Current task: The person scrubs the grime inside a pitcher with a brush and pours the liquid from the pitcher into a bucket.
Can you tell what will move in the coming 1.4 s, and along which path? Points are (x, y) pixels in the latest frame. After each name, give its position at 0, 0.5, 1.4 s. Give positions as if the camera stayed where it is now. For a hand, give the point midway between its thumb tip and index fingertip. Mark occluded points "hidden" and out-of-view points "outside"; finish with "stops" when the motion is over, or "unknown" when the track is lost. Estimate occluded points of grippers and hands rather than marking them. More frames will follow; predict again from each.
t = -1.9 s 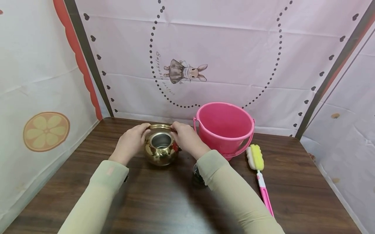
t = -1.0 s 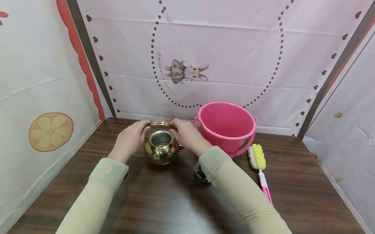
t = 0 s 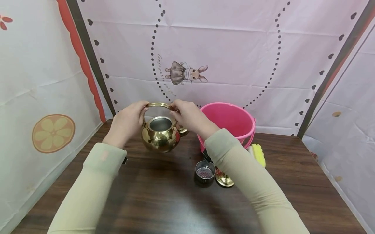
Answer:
gold metal teapot: (161, 133) (166, 123) hidden
left hand: (142, 107) (147, 94) unknown
right hand: (164, 111) (170, 99) unknown

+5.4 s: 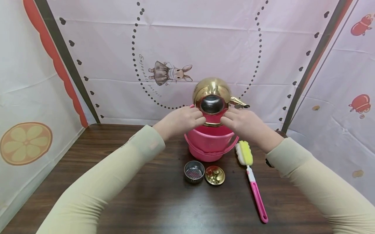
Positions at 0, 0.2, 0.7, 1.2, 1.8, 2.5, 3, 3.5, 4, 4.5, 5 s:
gold metal teapot: (212, 98) (211, 98) (211, 98) (211, 95) (211, 91) (212, 88) stops
right hand: (219, 120) (218, 121) (215, 126) (214, 125) stops

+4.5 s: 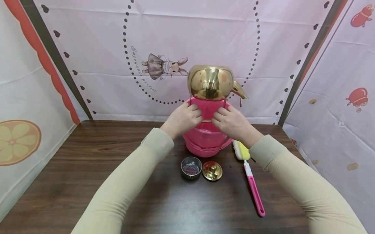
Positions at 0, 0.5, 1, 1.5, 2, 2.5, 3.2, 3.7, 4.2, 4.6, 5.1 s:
gold metal teapot: (211, 84) (211, 82) (210, 84) (210, 96) (208, 104) (208, 106) (205, 104) (201, 102) (192, 102) (190, 102) (182, 102)
left hand: (192, 115) (190, 115) (190, 116) (190, 113) (192, 105) (193, 91) (190, 78) (185, 71) (175, 72) (173, 72) (165, 71)
right hand: (209, 117) (210, 119) (212, 119) (210, 117) (211, 107) (212, 93) (210, 79) (205, 73) (196, 73) (193, 73) (186, 74)

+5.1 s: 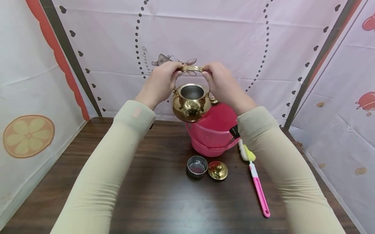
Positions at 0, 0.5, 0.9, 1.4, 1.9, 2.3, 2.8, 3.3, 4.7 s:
gold metal teapot: (192, 102) (180, 103) (171, 106) (163, 112) (158, 116) (155, 122) (151, 131) (152, 139) hidden
left hand: (176, 71) (164, 70) (154, 72) (145, 78) (140, 83) (136, 91) (132, 103) (135, 112) unknown
right hand: (196, 74) (185, 74) (174, 78) (166, 84) (160, 89) (155, 96) (151, 107) (151, 116) unknown

